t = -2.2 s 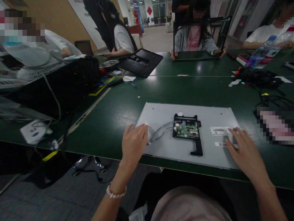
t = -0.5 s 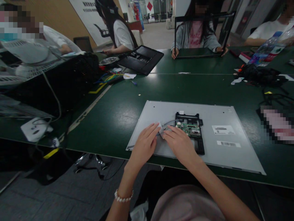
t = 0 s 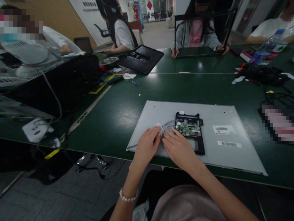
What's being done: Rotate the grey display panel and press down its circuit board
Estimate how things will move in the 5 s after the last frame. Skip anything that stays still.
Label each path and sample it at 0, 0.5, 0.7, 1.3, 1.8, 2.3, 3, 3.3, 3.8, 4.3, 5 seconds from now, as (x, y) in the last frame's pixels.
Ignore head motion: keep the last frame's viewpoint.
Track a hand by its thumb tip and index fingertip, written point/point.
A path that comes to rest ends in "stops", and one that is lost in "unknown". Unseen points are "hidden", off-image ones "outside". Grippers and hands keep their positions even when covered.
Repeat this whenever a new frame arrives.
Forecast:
long white tape strip: (160, 128) (163, 130) (164, 130) (165, 131) (169, 131) stops
left hand: (158, 136)/(162, 129) (162, 135)/(163, 126) (163, 135)/(163, 126) (167, 137)/(163, 125) (146, 127)/(144, 118) (145, 128)/(142, 120) (147, 128)/(143, 120) (146, 128)/(143, 120) (146, 130)/(143, 121) (146, 130)/(144, 122) (142, 131)/(142, 124)
right hand: (165, 144)/(160, 140) (163, 163)/(163, 143) (164, 165)/(165, 144) (222, 149)/(219, 133) (257, 146)/(257, 134) (250, 143)/(251, 132) (250, 143)/(250, 132) (250, 143)/(251, 132) (251, 144)/(251, 133) (253, 144)/(253, 133) (260, 141)/(257, 132)

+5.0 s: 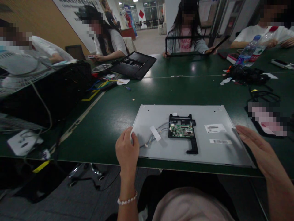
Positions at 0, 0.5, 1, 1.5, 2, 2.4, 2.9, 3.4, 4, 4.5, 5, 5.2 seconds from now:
grey display panel: (184, 132) (183, 132) (184, 132) (182, 132) (179, 131) (175, 130) (169, 129) (164, 129) (160, 129) (159, 127) (156, 127) (151, 127)
left hand: (134, 135)/(134, 128) (136, 134)/(136, 130) (135, 134)/(136, 130) (133, 135)/(134, 130) (136, 135)/(135, 129) (134, 135)/(131, 128) (129, 131)/(127, 127) (125, 129)/(123, 127) (125, 130)/(123, 127) unknown
right hand: (240, 136)/(238, 128) (237, 133)/(235, 124) (237, 131)/(236, 123) (237, 130)/(235, 123) (231, 131)/(230, 122) (226, 131)/(224, 121) (217, 132)/(213, 122) (209, 137)/(204, 124) (205, 138)/(199, 124) (198, 142)/(192, 126) (193, 146)/(187, 131) (190, 146)/(185, 133)

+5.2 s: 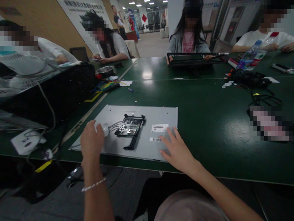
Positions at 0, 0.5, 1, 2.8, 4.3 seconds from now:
green circuit board in black bracket: (129, 127) (113, 122) (113, 119) (111, 124) (111, 124)
small white tape piece: (130, 114) hidden hidden hidden (86, 114)
left hand: (103, 125)/(100, 122) (123, 126)/(121, 121) (120, 126)/(119, 121) (107, 111)/(104, 110) (90, 116)/(91, 114)
right hand: (162, 151)/(160, 138) (159, 150)/(158, 137) (158, 149)/(157, 136) (156, 149)/(155, 136) (156, 151)/(154, 138)

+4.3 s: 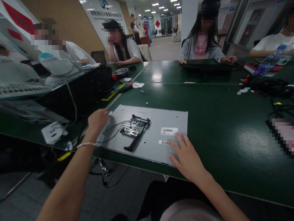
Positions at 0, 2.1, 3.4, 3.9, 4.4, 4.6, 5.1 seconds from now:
grey display panel: (145, 132) (145, 132) (149, 132) (155, 134) (162, 135) (164, 136) (167, 136)
small white tape piece: (110, 113) hidden hidden hidden (96, 111) stops
right hand: (171, 155)/(169, 141) (202, 135)/(197, 124) (208, 136)/(200, 127) (219, 137)/(210, 128) (234, 139)/(221, 128) (237, 138)/(223, 128) (239, 141)/(226, 130)

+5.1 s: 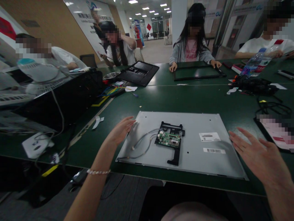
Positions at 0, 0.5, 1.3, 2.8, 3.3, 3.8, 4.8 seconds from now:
grey display panel: (179, 139) (182, 139) (184, 140) (197, 139) stops
green circuit board in black bracket: (169, 136) (169, 136) (169, 136) (169, 136) (169, 136) (190, 136) (194, 136)
left hand: (134, 121)/(134, 118) (138, 122)/(137, 118) (137, 122)/(137, 119) (148, 124)/(148, 120) (173, 140)/(172, 117) (177, 147)/(185, 120) (185, 148)/(189, 119)
right hand: (257, 138)/(239, 128) (255, 139)/(241, 129) (246, 139)/(241, 132) unknown

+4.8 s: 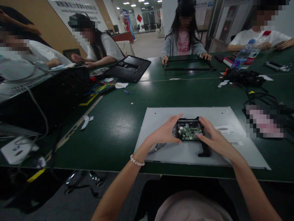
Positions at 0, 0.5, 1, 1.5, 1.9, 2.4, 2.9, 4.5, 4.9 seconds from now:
small white tape piece: (91, 118) (91, 118) hidden hidden hidden hidden hidden (186, 117) (182, 117)
left hand: (181, 143)/(184, 114) (180, 146)/(183, 115) (110, 112)/(110, 110) (92, 121)/(91, 122) (90, 119)/(91, 123) (134, 112)/(137, 112) (177, 112)/(179, 113) (184, 117)/(187, 114) (144, 109)/(147, 107)
right hand: (199, 134)/(200, 117) (197, 138)/(198, 120) (200, 133)/(198, 120) (202, 130)/(201, 119) (203, 130)/(202, 119) (204, 130)/(202, 119) (206, 131)/(205, 120) (205, 133)/(203, 121) (203, 135)/(202, 122)

